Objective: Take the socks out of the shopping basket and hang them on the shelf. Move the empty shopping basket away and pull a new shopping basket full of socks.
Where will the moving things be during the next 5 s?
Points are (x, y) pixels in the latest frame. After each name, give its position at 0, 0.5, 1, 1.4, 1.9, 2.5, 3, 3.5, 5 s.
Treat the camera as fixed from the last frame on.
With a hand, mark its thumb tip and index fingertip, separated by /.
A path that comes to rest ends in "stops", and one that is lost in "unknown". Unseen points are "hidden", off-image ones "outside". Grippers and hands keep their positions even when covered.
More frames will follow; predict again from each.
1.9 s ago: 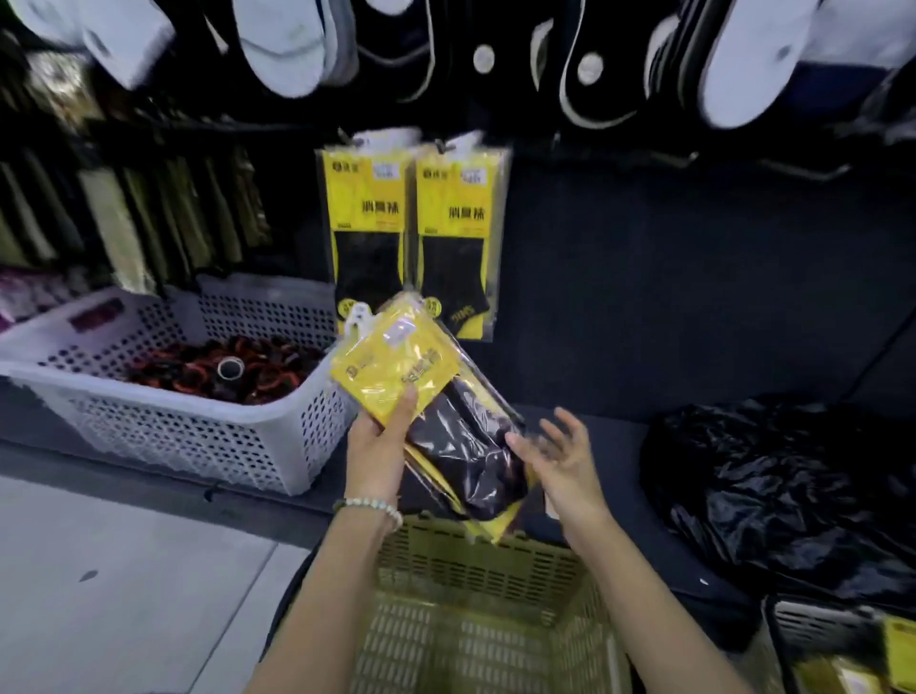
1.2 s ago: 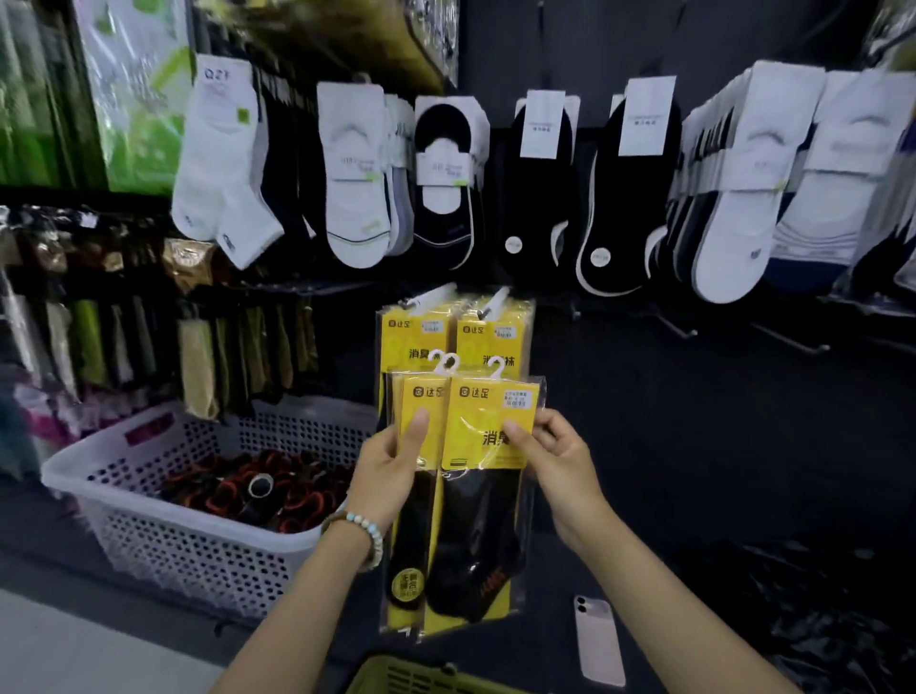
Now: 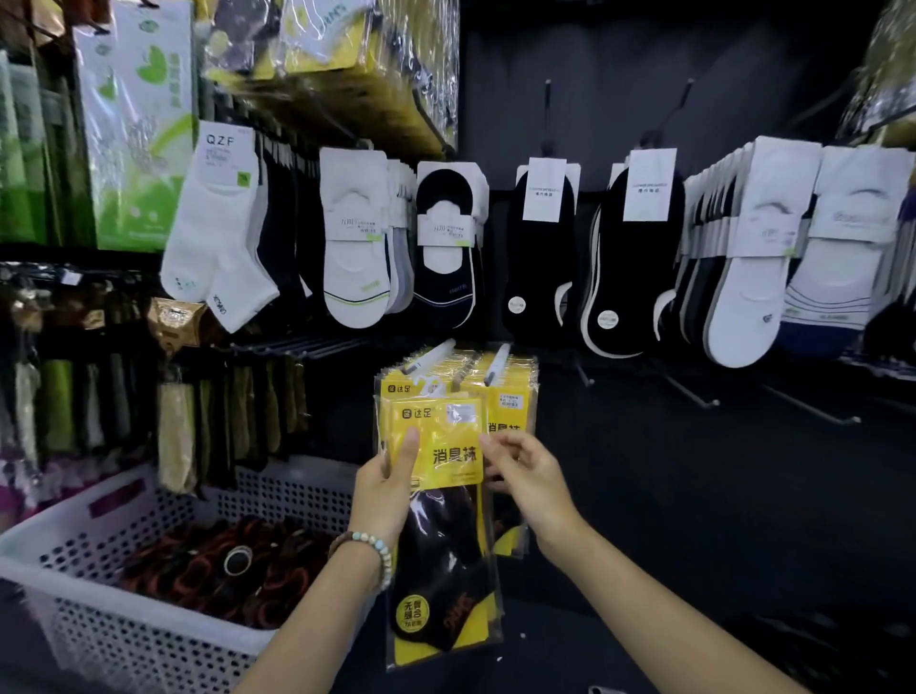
yellow pack of black socks with red logo: (441, 522) (495, 546) (488, 477) (488, 470) hidden hidden hidden hidden hidden
yellow pack of plain black socks: hidden (414, 511) (381, 487) (407, 504) (479, 522) (483, 480) (476, 462) stops
left hand: (419, 430)/(413, 463) (399, 420)/(380, 470) (357, 409)/(345, 458) (388, 416)/(375, 465) (472, 433)/(479, 441) (475, 437)/(451, 405) (466, 580)/(447, 545) outside outside
right hand: (481, 438)/(483, 439) (528, 451)/(518, 439) (508, 408)/(501, 402) (534, 452)/(542, 457) (513, 452)/(507, 441) (506, 425)/(504, 431) (585, 607)/(584, 598) outside outside

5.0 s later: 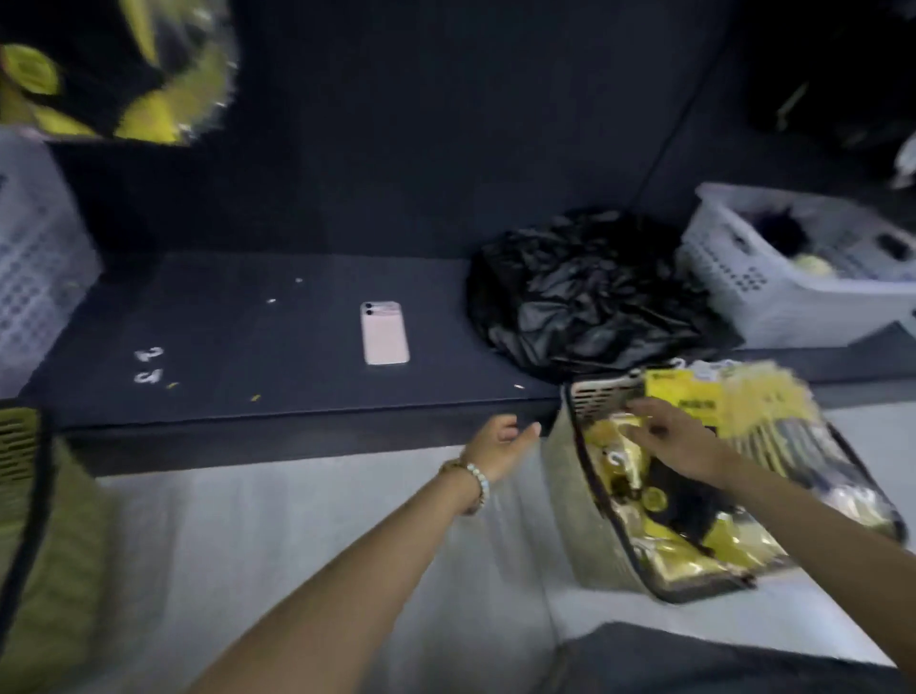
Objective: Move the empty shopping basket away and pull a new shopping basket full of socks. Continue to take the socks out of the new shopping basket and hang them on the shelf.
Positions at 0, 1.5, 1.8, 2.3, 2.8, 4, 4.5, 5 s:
beige shopping basket of sock packs: (723, 479) (334, 580) (331, 563) stops
yellow pack of plain black socks: (687, 465) (687, 465) (265, 536) (236, 504) outside hidden hidden hidden
yellow pack of black socks with yellow logo: hidden hidden hidden hidden (45, 77) outside outside outside
left hand: (536, 426)/(518, 420) (148, 509)/(111, 493) (258, 492)/(256, 475) (232, 420)/(248, 429) outside outside outside outside
right hand: (622, 434)/(624, 417) (274, 528)/(276, 459) (315, 465)/(351, 435) (268, 384)/(275, 387) outside outside outside outside

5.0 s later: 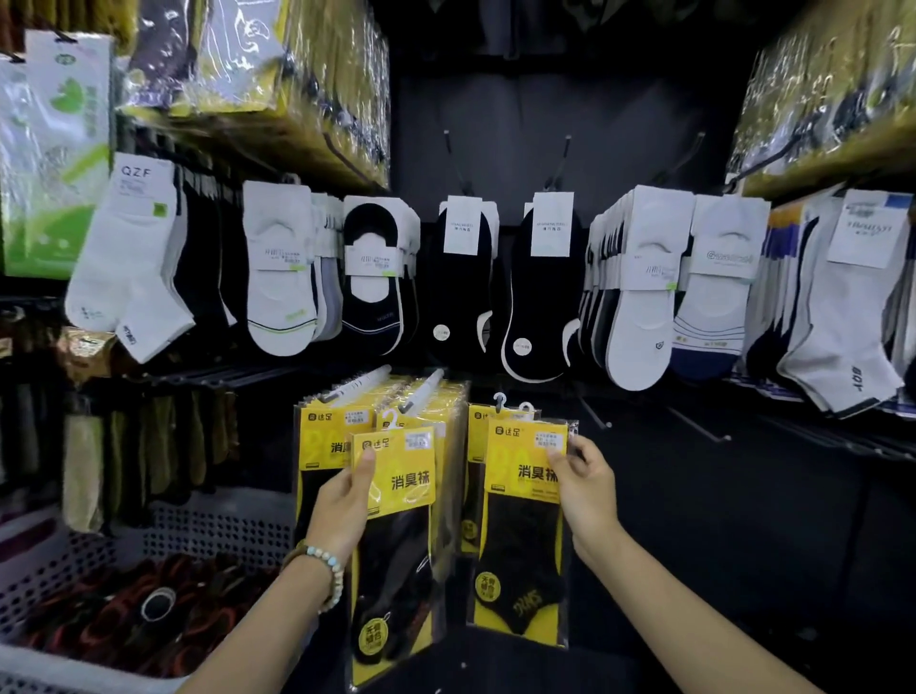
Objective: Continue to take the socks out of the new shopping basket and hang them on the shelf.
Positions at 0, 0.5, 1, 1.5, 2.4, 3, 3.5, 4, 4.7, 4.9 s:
yellow pack of black socks with yellow logo: (522, 529) (499, 497) (517, 467) hidden hidden hidden hidden hidden hidden hidden
yellow pack of black socks with red logo: (395, 551) (394, 537) (454, 575) (526, 530) (494, 490) (494, 490) (494, 490) (494, 490) (494, 490) hidden
yellow pack of black socks with red logo: hidden hidden hidden hidden hidden outside outside outside (522, 521) (507, 509)
yellow pack of black socks with yellow logo: hidden hidden hidden hidden hidden hidden hidden outside (382, 529) (388, 517)
left hand: (372, 444)/(366, 475) (374, 435)/(365, 461) (440, 453)/(432, 485) (479, 462)/(472, 450) (469, 541)/(458, 523) outside outside outside (370, 452)/(347, 495) (371, 439)/(351, 481)
right hand: (549, 446)/(548, 435) (521, 439)/(529, 438) (493, 472)/(491, 469) (550, 445)/(537, 443) (544, 535)/(545, 529) outside outside outside (536, 453)/(530, 448) (518, 448)/(515, 444)

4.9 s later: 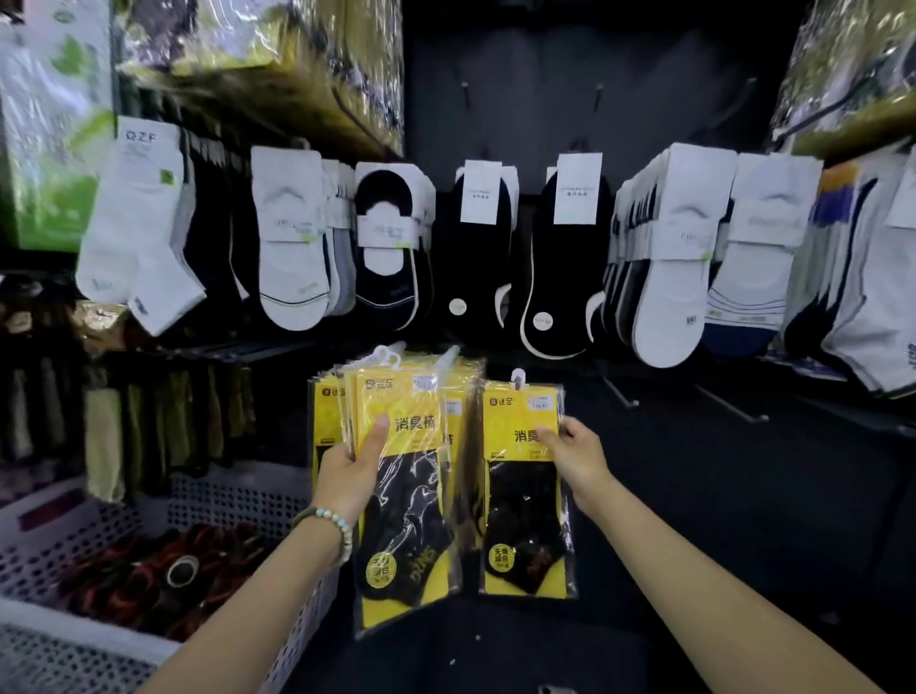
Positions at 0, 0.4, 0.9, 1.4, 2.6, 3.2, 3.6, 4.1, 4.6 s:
yellow pack of black socks with red logo: (525, 488) (512, 466) (512, 466) hidden hidden hidden hidden hidden hidden
yellow pack of black socks with yellow logo: (404, 494) (416, 509) (497, 547) (527, 492) (493, 437) hidden hidden hidden hidden
yellow pack of plain black socks: hidden hidden (442, 511) (410, 475) (552, 522) (518, 473) (512, 448) stops
left hand: (386, 414)/(366, 456) (411, 431)/(376, 477) (458, 438)/(447, 481) (394, 398)/(367, 450) (507, 454)/(501, 438) (492, 473)/(474, 453) outside outside outside
right hand: (537, 426)/(534, 422) (540, 449)/(538, 452) (537, 452)/(531, 444) (536, 418)/(535, 408) (571, 436)/(565, 431) (551, 457)/(553, 451) outside outside outside

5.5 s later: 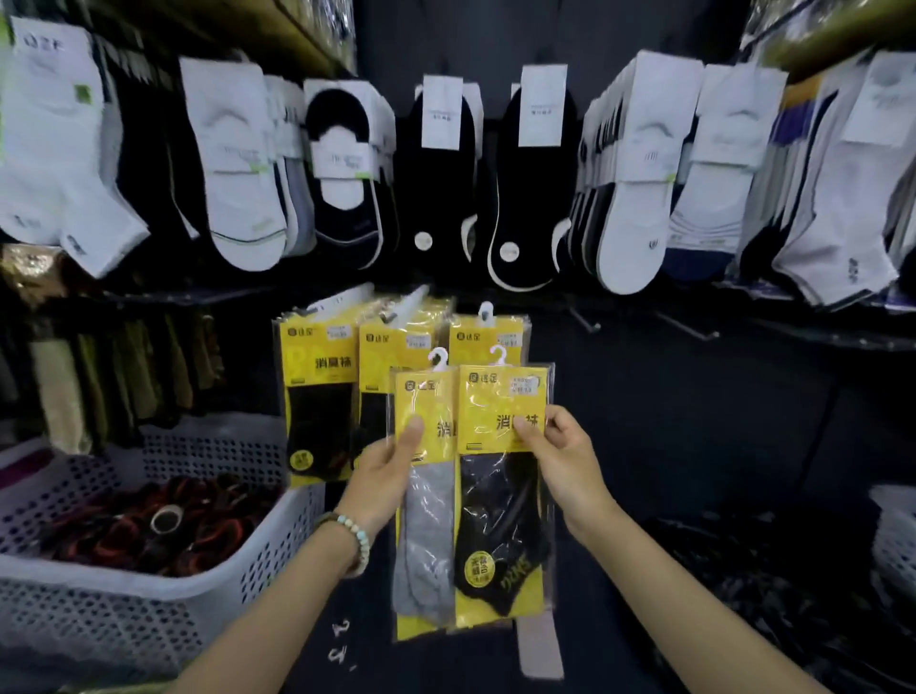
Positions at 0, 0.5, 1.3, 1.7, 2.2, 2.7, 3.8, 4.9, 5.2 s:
yellow pack of black socks with yellow logo: (502, 494) (486, 415) (480, 391) (478, 376) (495, 323) (495, 323) hidden hidden hidden
yellow pack of grey socks: (425, 504) (369, 433) (376, 420) (382, 424) (438, 465) (504, 469) (485, 390) hidden hidden
yellow pack of plain black socks: hidden hidden hidden hidden hidden (427, 464) (379, 431) (493, 425) (490, 398)
left hand: (421, 415)/(395, 461) (342, 345)/(317, 394) (350, 333)/(326, 382) (357, 342)/(331, 390) (419, 376)/(428, 415) (409, 373)/(393, 421) (354, 355)/(354, 389) (456, 383)/(451, 367) (467, 377)/(453, 359)
right hand: (518, 417)/(515, 413) (505, 364)/(500, 361) (510, 359)/(508, 355) (518, 356)/(527, 356) (477, 392)/(471, 395) (535, 403)/(524, 416) (521, 387)/(530, 389) (510, 359)/(505, 366) (507, 362)/(509, 379)

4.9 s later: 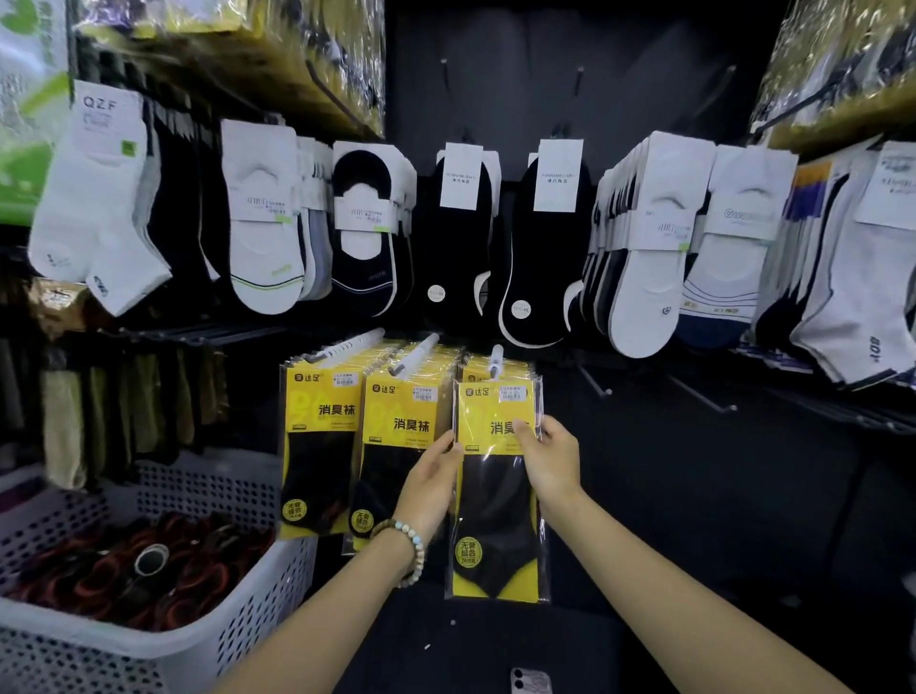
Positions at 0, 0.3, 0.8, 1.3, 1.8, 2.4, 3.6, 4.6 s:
yellow pack of plain black socks: (497, 489) (495, 458) (491, 445) (491, 445) (491, 445) (491, 445) hidden hidden
yellow pack of grey socks with logo: hidden hidden hidden outside outside outside (485, 465) (498, 394)
yellow pack of black socks with yellow logo: hidden hidden hidden hidden hidden hidden (381, 492) (488, 546)
left hand: (461, 442)/(456, 424) (472, 435)/(460, 414) (471, 500)/(459, 473) outside outside outside (369, 422)/(369, 426) (420, 448)/(428, 455)
right hand: (517, 419)/(512, 426) (514, 420)/(516, 437) (555, 523)/(553, 521) outside outside outside (510, 418)/(506, 429) (527, 461)/(521, 450)

